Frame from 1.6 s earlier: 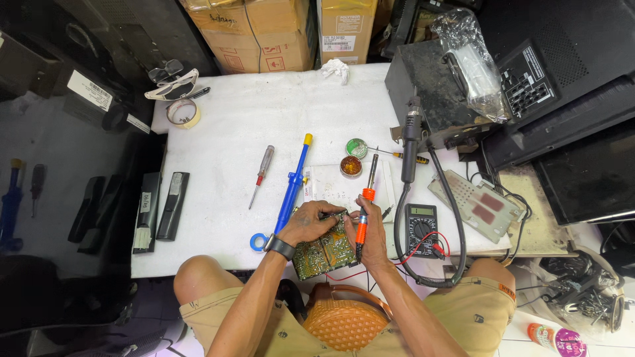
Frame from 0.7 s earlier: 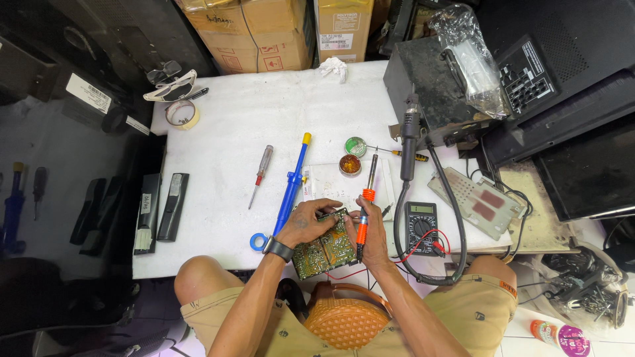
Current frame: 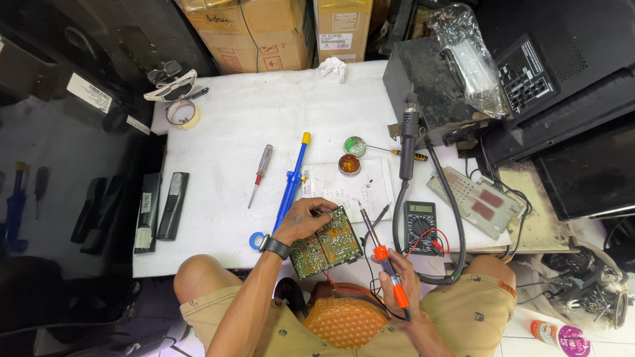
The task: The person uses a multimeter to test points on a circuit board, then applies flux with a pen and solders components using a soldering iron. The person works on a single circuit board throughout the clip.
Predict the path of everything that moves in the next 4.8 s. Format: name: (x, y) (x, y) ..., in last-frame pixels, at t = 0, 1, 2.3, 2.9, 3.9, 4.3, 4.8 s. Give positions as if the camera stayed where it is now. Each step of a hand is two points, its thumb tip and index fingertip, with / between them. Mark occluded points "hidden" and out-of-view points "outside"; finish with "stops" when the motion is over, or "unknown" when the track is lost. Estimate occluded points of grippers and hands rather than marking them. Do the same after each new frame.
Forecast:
orange-handled soldering iron: (384, 261) (377, 268) (371, 268) (376, 263) (389, 249) (396, 242) (390, 250)
right hand: (381, 274)/(388, 252) (376, 283)/(382, 262) (370, 281)/(372, 265) (379, 276)/(379, 259) (394, 261)/(394, 246) (401, 251)/(400, 237) (393, 265)/(392, 251)

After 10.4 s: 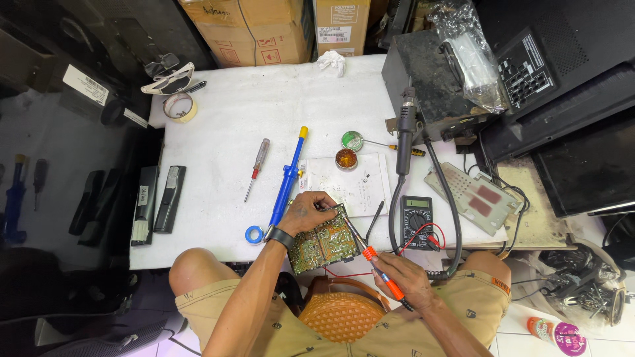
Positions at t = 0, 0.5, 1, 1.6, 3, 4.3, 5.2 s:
orange-handled soldering iron: (374, 259) (373, 260) (374, 258) (375, 258) (374, 260) (394, 249) (394, 249)
right hand: (375, 270)/(374, 261) (374, 272)/(373, 262) (376, 271)/(375, 261) (377, 272)/(376, 260) (375, 273)/(374, 262) (391, 263)/(397, 249) (392, 263)/(399, 250)

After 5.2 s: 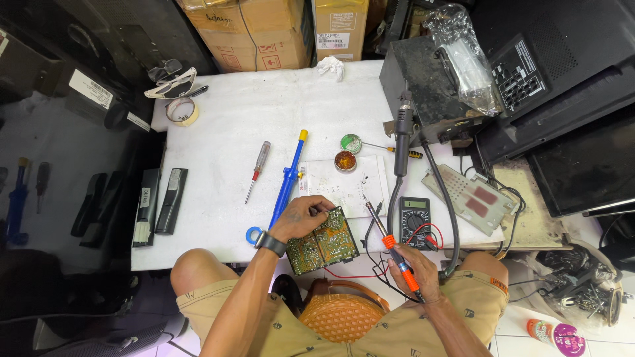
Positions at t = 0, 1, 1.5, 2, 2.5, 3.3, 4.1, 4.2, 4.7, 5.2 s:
green and brown circuit board: (321, 242) (341, 233) (343, 238) (345, 241) (334, 235) stops
orange-handled soldering iron: (393, 248) (387, 237) (394, 243) (398, 246) (379, 254) (388, 249) stops
left hand: (326, 214)/(334, 211) (306, 218)/(301, 208) (306, 220)/(301, 208) (307, 220)/(302, 208) (315, 208)/(312, 198) (341, 210)/(341, 205) (346, 211)/(344, 201) stops
right hand: (391, 262)/(397, 249) (382, 251)/(395, 235) (388, 259)/(403, 243) (394, 262)/(409, 246) (373, 270)/(385, 254) (385, 266)/(395, 251) (388, 268)/(398, 251) (389, 267)/(399, 251) (387, 266)/(396, 249) (388, 266)/(393, 252)

